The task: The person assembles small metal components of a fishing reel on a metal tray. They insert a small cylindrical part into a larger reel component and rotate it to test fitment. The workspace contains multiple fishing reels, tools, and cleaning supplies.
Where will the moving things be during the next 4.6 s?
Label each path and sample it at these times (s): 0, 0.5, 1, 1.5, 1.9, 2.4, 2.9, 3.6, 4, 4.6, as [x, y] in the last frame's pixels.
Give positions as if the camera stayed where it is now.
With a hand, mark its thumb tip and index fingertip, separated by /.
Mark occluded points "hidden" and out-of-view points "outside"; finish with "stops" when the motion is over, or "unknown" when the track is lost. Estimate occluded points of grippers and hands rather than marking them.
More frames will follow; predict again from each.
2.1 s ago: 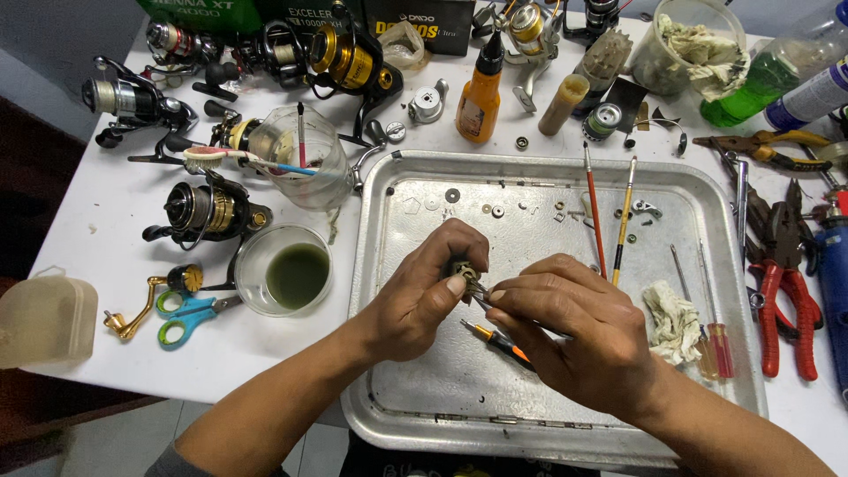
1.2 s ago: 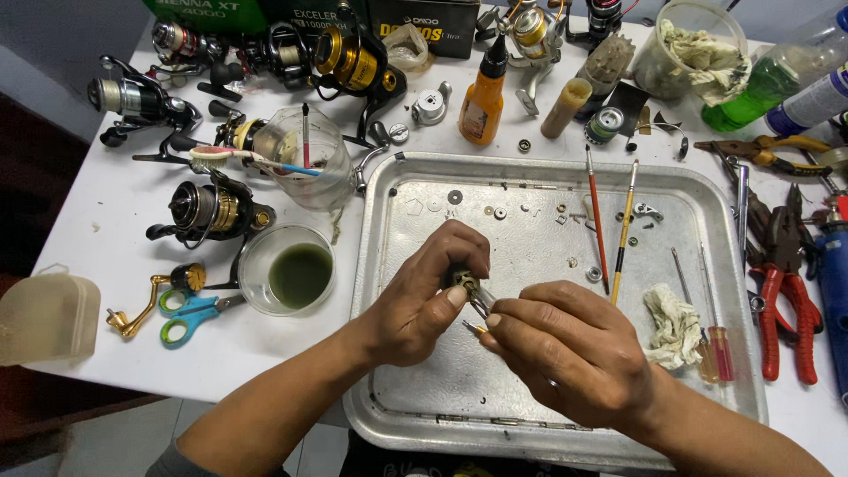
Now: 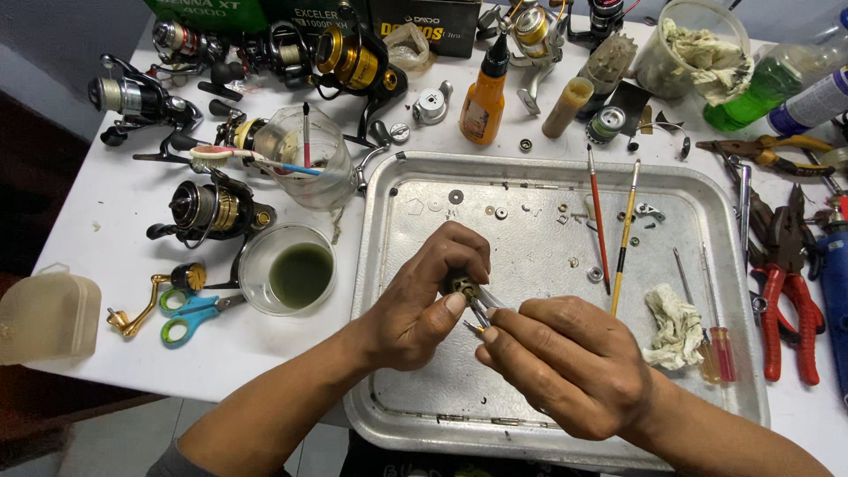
silver fishing reel body: [464, 286] [463, 287] [464, 282] [461, 281] [461, 280] [462, 282] [463, 280] [467, 272] stops
metal tweezers: [478, 309] [478, 308] [483, 300] [485, 299] [495, 302] [495, 303] [488, 300] [495, 291] [503, 289] [504, 287]
left hand: [461, 298]/[483, 283] [461, 298]/[483, 282] [461, 292]/[482, 278] [461, 291]/[481, 279] [457, 290]/[480, 278] [458, 291]/[481, 279] [460, 290]/[480, 280] [466, 281]/[489, 263] [473, 280]/[493, 261] [475, 279]/[494, 260]
right hand: [480, 351]/[492, 337] [481, 350]/[492, 333] [486, 333]/[499, 319] [498, 324]/[504, 308] [505, 319]/[506, 303] [501, 322]/[505, 305] [500, 323]/[506, 308] [500, 309]/[508, 302] stops

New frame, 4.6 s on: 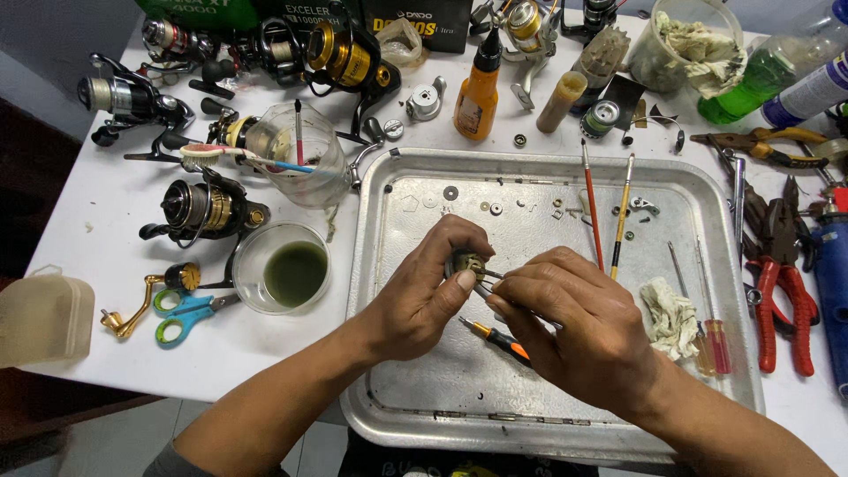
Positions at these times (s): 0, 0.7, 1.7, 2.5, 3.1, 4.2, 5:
silver fishing reel body: [466, 266] [459, 274] [453, 275] [461, 285] [460, 285] [459, 275] [460, 273]
metal tweezers: [498, 282] [483, 293] [482, 297] [524, 303] [507, 302] [511, 305] [514, 305]
left hand: [469, 274]/[489, 255] [458, 287]/[476, 268] [451, 291]/[471, 277] [458, 298]/[476, 285] [457, 302]/[480, 276] [454, 296]/[474, 260] [462, 291]/[476, 263]

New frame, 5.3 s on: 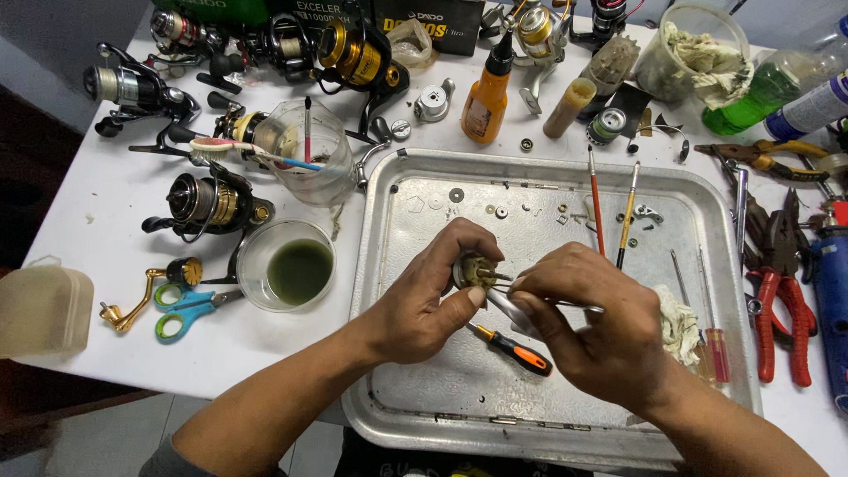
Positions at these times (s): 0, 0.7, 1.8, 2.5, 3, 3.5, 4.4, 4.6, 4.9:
silver fishing reel body: [476, 273] [480, 273] [480, 284] [480, 289] [432, 221] [442, 225] [474, 278] [465, 278] [463, 278]
metal tweezers: hidden hidden hidden hidden [554, 279] [535, 286] stops
small cylindrical metal bearing: hidden hidden hidden hidden hidden [595, 273] [528, 262] [506, 280] [501, 285]
left hand: [483, 290]/[497, 261] [488, 293]/[502, 259] [485, 306]/[501, 279] [488, 307]/[502, 283] [431, 228]/[441, 197] [444, 231]/[450, 206] [509, 294]/[506, 266] [503, 286]/[495, 280] [496, 288]/[503, 283]
right hand: [522, 295]/[518, 293] [531, 291]/[529, 289] [527, 298]/[524, 293] [517, 303]/[518, 293] [538, 270]/[557, 277] [608, 290]/[602, 261] [531, 276]/[527, 260] [509, 293]/[501, 275] [506, 300]/[493, 272]

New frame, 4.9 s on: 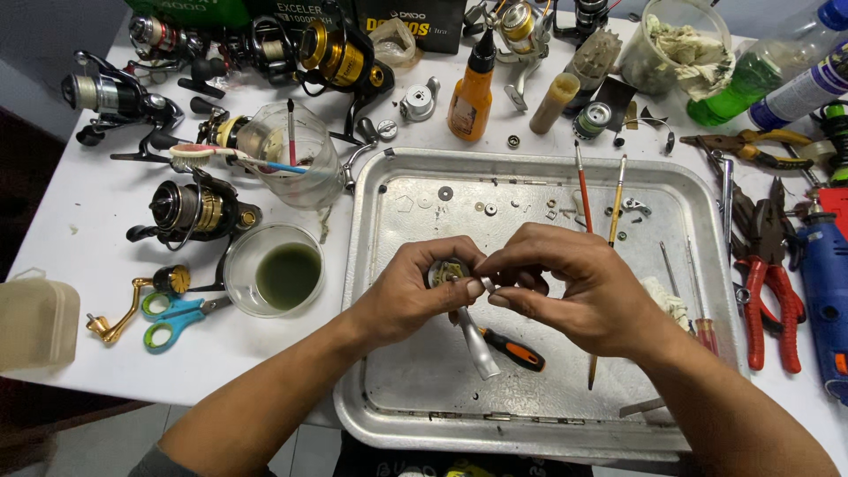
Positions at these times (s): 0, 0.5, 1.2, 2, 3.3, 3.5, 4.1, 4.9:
silver fishing reel body: [449, 277] [452, 279] [460, 281] [456, 276] [457, 279] [470, 257] [462, 245] [468, 247]
small cylindrical metal bearing: [486, 284] [494, 282] [476, 283] [470, 281] [468, 284] hidden hidden hidden
left hand: [482, 286]/[489, 282] [486, 287]/[486, 280] [476, 305]/[490, 275] [462, 293]/[481, 255] [460, 293]/[482, 244] [477, 266]/[491, 230] [460, 249]/[478, 219] [473, 262]/[483, 228]
right hand: [492, 298]/[478, 270] [493, 283]/[494, 270] [486, 300]/[475, 268] [486, 283]/[467, 265] [474, 285]/[477, 265] [510, 253]/[499, 235] [486, 278]/[480, 238] [505, 258]/[507, 250]

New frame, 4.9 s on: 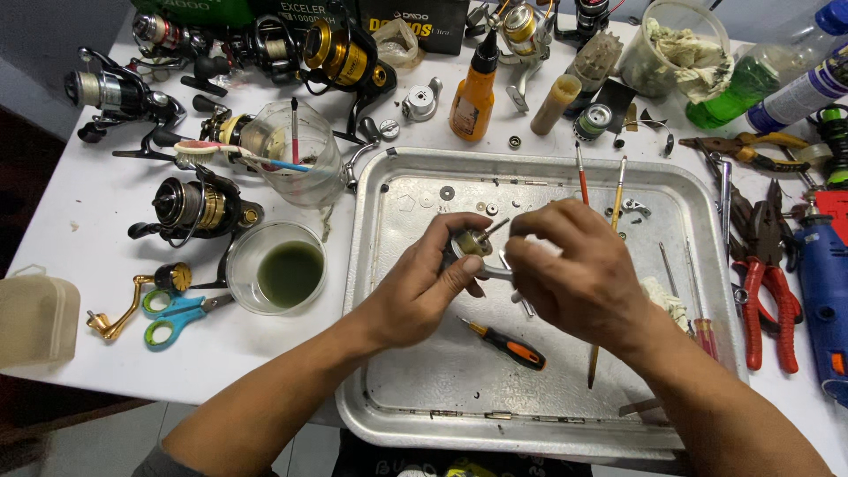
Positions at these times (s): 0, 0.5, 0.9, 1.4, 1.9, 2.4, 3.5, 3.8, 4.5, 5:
silver fishing reel body: [472, 246] [395, 178] [394, 188] [393, 193] [455, 246] [456, 243] [452, 250] [453, 252] [451, 257] [371, 201]
flat notched metal retaining ring: hidden [422, 275] [422, 275] [455, 259] [506, 235] [484, 242] [480, 248] [460, 253] [459, 260] [368, 198]
left hand: [477, 261]/[487, 227] [397, 193]/[385, 153] [392, 202]/[385, 164] [382, 204]/[394, 162] [449, 253]/[468, 222] [451, 250]/[468, 221] [450, 260]/[455, 229] [448, 265]/[450, 226] [452, 272]/[451, 232] [358, 206]/[359, 163]
right hand: [508, 257]/[510, 249] [505, 225]/[509, 219] [428, 280]/[426, 266] [434, 281]/[425, 258] [512, 223]/[495, 207] [494, 238]/[485, 224] [488, 239]/[463, 231] [470, 277]/[459, 226] [466, 284]/[455, 243] [473, 219]/[465, 218]

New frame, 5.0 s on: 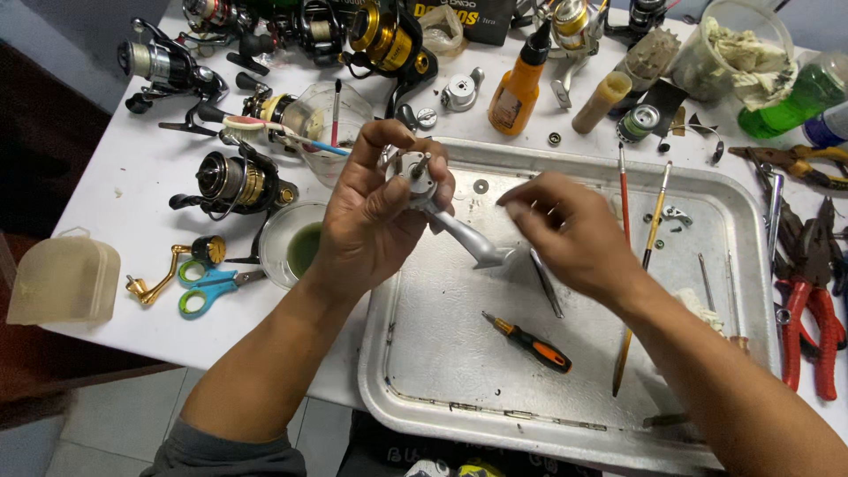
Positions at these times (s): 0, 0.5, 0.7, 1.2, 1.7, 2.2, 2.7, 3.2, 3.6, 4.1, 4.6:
silver fishing reel body: [416, 180] [426, 186] [432, 190] [443, 203] [459, 213] [466, 213] [497, 256] [500, 262] [490, 248] [493, 248] [482, 224]
flat notched metal retaining ring: [416, 176] [430, 185] [437, 189] [447, 202] [464, 211] [472, 212] hidden hidden hidden hidden hidden
small metal sleeve nut: hidden hidden hidden hidden hidden hidden [536, 271] [538, 277] [537, 256] [535, 257] [512, 221]
left hand: [403, 185]/[406, 140] [413, 191]/[418, 159] [422, 198]/[424, 166] [429, 212]/[432, 178] [449, 227]/[451, 192] [460, 222]/[463, 190] [503, 275]/[503, 244] [507, 282]/[513, 249] [505, 266]/[506, 234] [507, 265]/[507, 236] [489, 234]/[487, 205]
right hand: [510, 208]/[502, 208] [384, 326]/[395, 320] [394, 320]/[402, 323] [403, 315]/[414, 320] [455, 322]/[442, 322] [476, 356]/[482, 342] [520, 285]/[546, 270] [526, 289]/[537, 272] [531, 272]/[538, 263] [532, 272]/[539, 254] [558, 247]/[560, 245]

